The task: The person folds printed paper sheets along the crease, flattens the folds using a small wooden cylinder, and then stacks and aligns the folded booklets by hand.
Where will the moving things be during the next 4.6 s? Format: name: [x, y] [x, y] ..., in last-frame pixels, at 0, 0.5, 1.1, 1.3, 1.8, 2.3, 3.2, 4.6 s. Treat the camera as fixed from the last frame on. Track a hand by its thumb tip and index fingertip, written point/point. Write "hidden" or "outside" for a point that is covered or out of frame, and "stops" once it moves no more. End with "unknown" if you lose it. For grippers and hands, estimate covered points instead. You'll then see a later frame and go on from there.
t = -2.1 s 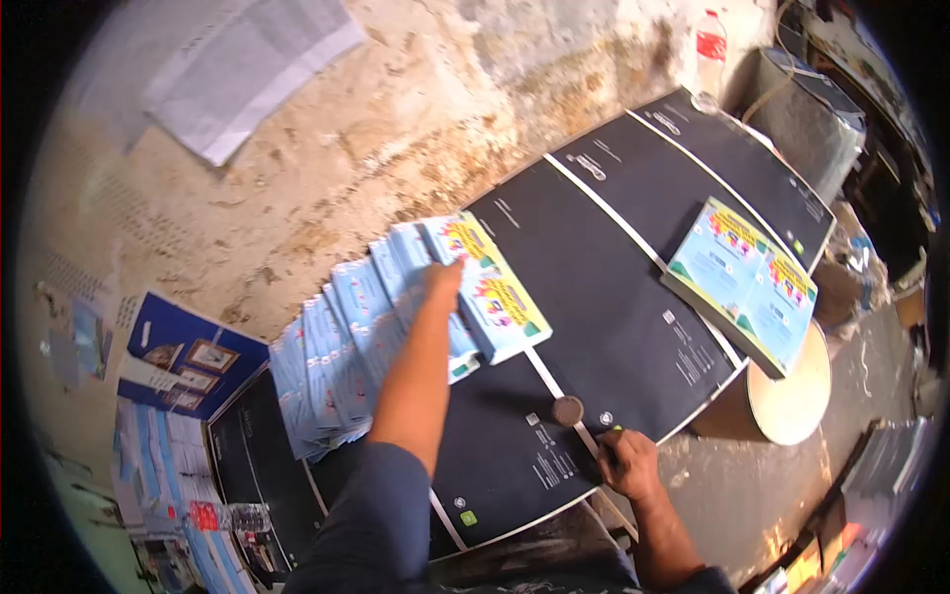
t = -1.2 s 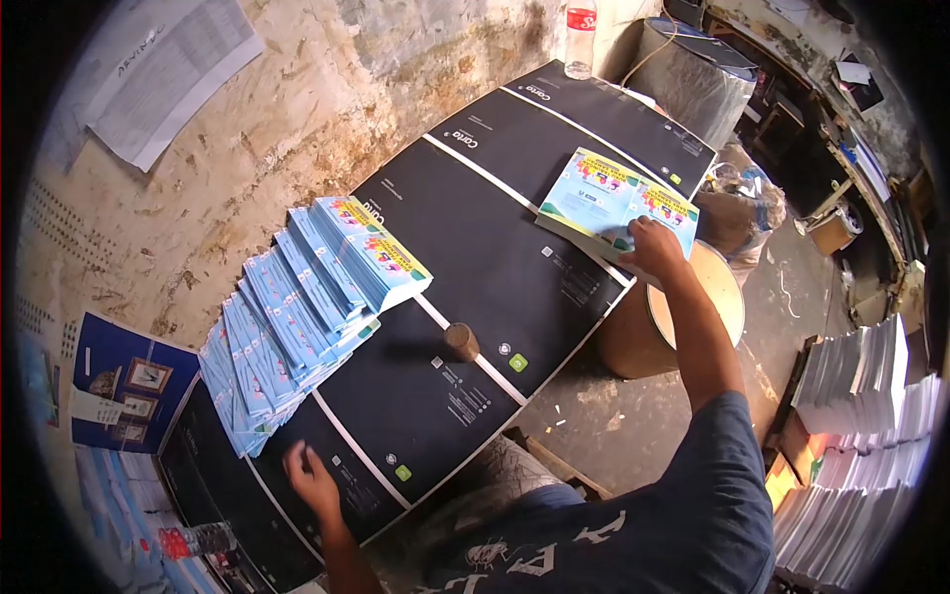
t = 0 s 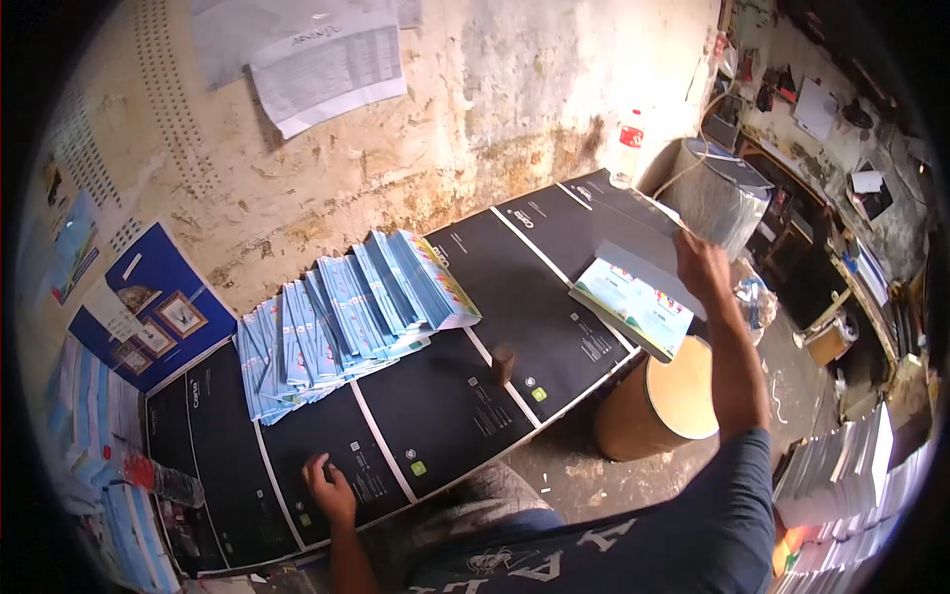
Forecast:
bunch of printed booklet cover sheets: [647, 227] [363, 472] [375, 463] [377, 469] [417, 493] [415, 492] [413, 490] [400, 439]
left hand: [331, 468]/[325, 457] [312, 489]/[303, 471] [321, 507]/[310, 494] [316, 505]/[312, 499] [359, 515]/[362, 517] [356, 518]/[356, 522] [368, 535]/[353, 518] [364, 460]/[395, 445]
right hand: [681, 245]/[680, 240] [394, 445]/[374, 430] [458, 441]/[458, 407] [460, 439]/[466, 431] [498, 446]/[505, 428] [504, 468]/[485, 456] [498, 467]/[486, 452] [450, 437]/[491, 444]

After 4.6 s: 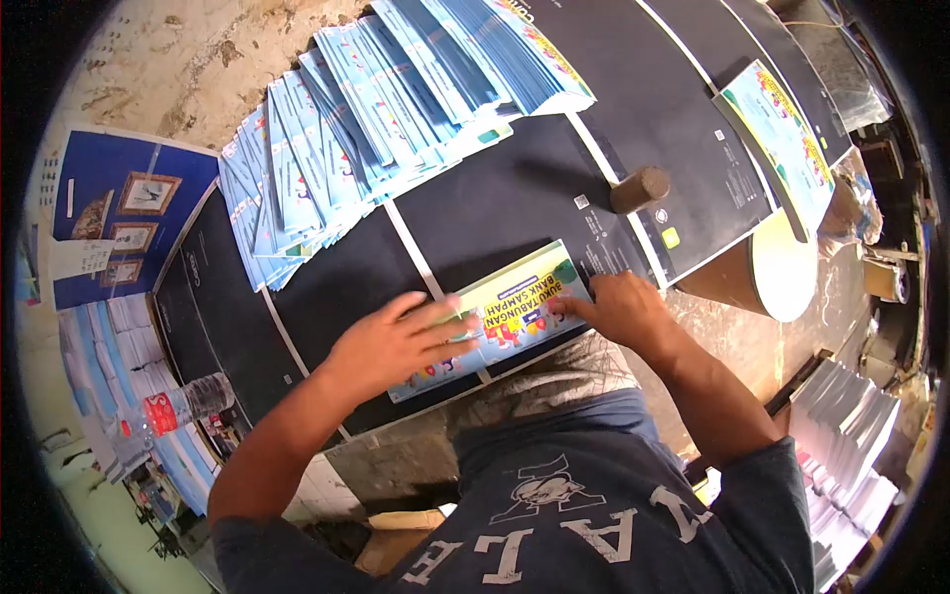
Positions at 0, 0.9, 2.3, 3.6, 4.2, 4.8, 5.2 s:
bunch of printed booklet cover sheets: [478, 322] [490, 313] [450, 336] [449, 338] [444, 336] [484, 320] [489, 315]
left hand: [417, 341]/[466, 317] [446, 352]/[492, 337] [433, 340]/[413, 312] [478, 356]/[421, 313] [438, 346]/[405, 311] [460, 332]/[445, 296] [481, 346]/[462, 295]
right hand: [553, 304]/[602, 308] [556, 300]/[601, 309] [443, 337]/[437, 295] [468, 328]/[449, 288] [454, 338]/[441, 294] [475, 334]/[471, 287] [477, 353]/[477, 282]

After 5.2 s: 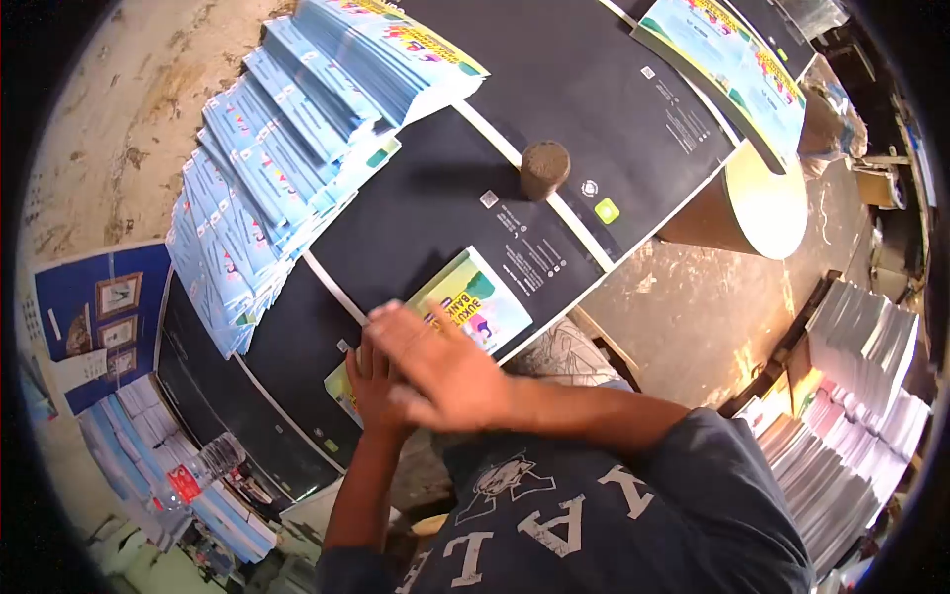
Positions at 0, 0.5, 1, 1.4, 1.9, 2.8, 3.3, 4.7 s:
bunch of printed booklet cover sheets: [427, 339] [435, 331] [421, 349] [409, 363] stops
small wooden cylinder: [543, 169] [543, 169] [558, 161] [491, 367] [404, 452] [422, 427] [375, 458] [382, 466]
left hand: [429, 370]/[394, 326] [436, 374]/[397, 329] [429, 372]/[391, 330] [423, 372]/[388, 332] [401, 382]/[395, 340] stops
right hand: [400, 395]/[379, 327] [431, 415]/[395, 340] [532, 164]/[548, 126] [455, 375]/[459, 375] [381, 497]/[409, 487] [401, 454]/[415, 443] [362, 499]/[380, 504] [375, 500]/[373, 487]

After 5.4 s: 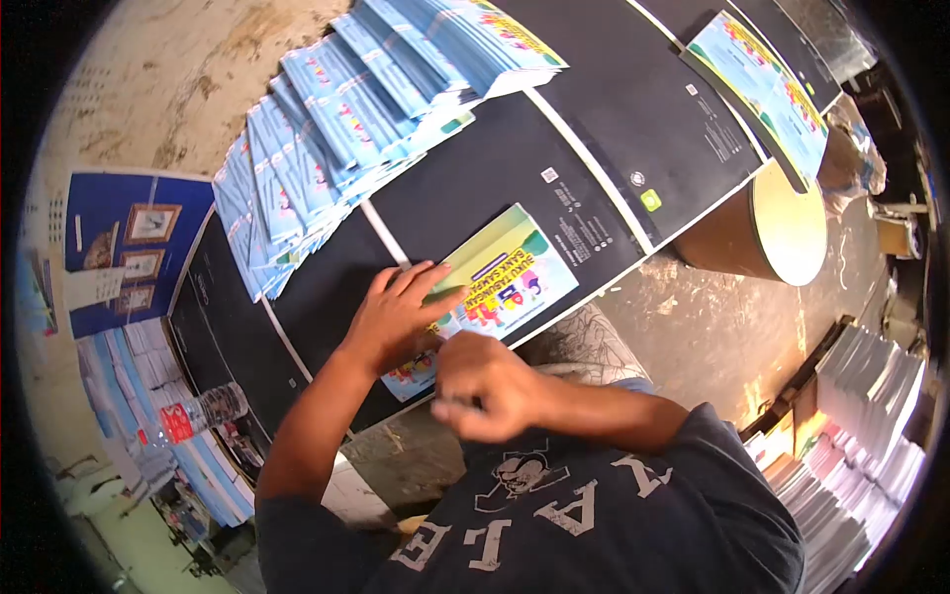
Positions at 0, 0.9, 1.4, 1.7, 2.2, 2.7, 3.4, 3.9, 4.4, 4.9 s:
bunch of printed booklet cover sheets: [466, 304] [472, 295] [464, 298] [454, 308] [433, 326] [446, 314] [432, 318] [433, 316] [437, 313] [445, 313]
small wooden cylinder: [457, 371] [563, 315] [561, 299] [466, 352] [470, 372] [409, 394] [398, 391] [379, 411] [414, 372] [444, 364]
left hand: [436, 341]/[458, 293] [440, 349]/[457, 302] [442, 346]/[436, 269] [439, 343]/[407, 272] [427, 314]/[407, 306] [437, 314]/[438, 289] [434, 331]/[433, 290] stops
right hand: [443, 410]/[466, 403] [546, 360]/[569, 342] [556, 315]/[560, 325] [458, 373]/[470, 376] [456, 381]/[462, 380] [422, 446]/[427, 421] [400, 419]/[404, 414] [383, 457]/[386, 439] [414, 386]/[422, 388] [442, 385]/[452, 383]

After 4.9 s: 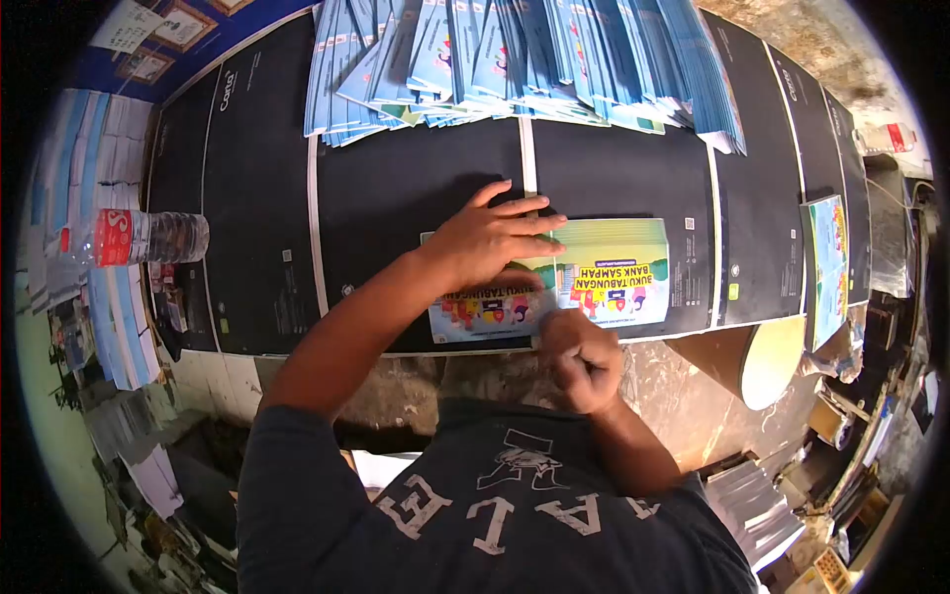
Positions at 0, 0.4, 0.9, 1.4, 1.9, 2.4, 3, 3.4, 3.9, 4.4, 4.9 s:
bunch of printed booklet cover sheets: [549, 282] [554, 282] [548, 280] [546, 277] [555, 277] [570, 285] [591, 246] [696, 362] [730, 392] [733, 406] [716, 406]
small wooden cylinder: [561, 342] [563, 352] [534, 369] [438, 348] [579, 347] [681, 336] [751, 278] stops
left hand: [531, 290]/[552, 246] [545, 267]/[539, 242] [534, 277]/[557, 250] [538, 283]/[553, 246] [530, 276]/[556, 264] [561, 348]/[564, 288] [570, 272]/[567, 243] [678, 403]/[672, 340] [704, 443]/[715, 360] [702, 460]/[711, 385] [686, 460]/[682, 389]
right hand: [548, 362]/[560, 365] [540, 355]/[553, 363] [564, 438]/[545, 413] [423, 411]/[424, 395] [593, 356]/[562, 360] [719, 319]/[664, 318] [779, 254]/[763, 265] [781, 252]/[761, 265] [782, 252]/[760, 258] [780, 253]/[758, 256] [785, 254]/[765, 261]

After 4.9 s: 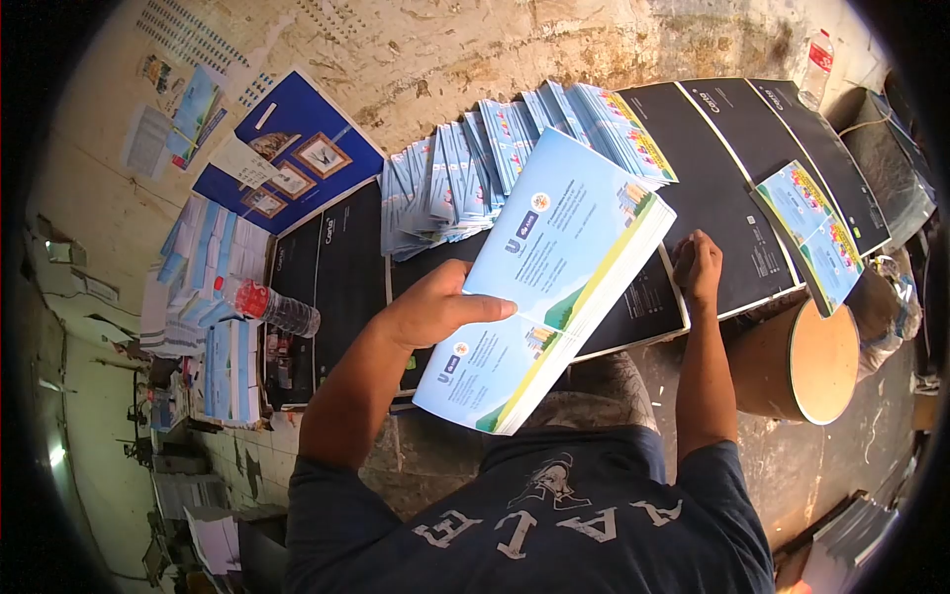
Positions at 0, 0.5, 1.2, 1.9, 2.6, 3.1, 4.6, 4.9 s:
bunch of printed booklet cover sheets: [540, 290] [512, 278] [528, 307] [520, 303] [513, 299] [509, 307] [521, 304] [519, 309]
small wooden cylinder: [684, 264] [683, 264] [679, 271] [554, 316] [551, 315] [454, 319] [667, 239] [663, 235]
left hand: [510, 309]/[523, 291] [500, 301]/[506, 282] [542, 314]/[520, 277] [524, 301]/[509, 272] [522, 288]/[521, 261] [502, 308]/[508, 278] [499, 309]/[497, 258] [501, 308]/[502, 273]
right hand: [698, 227]/[686, 243] [697, 229]/[689, 247] [699, 254]/[674, 262] [554, 310]/[551, 327] [553, 302]/[549, 326] [455, 321]/[463, 338] [686, 214]/[666, 225] [666, 210]/[669, 201]

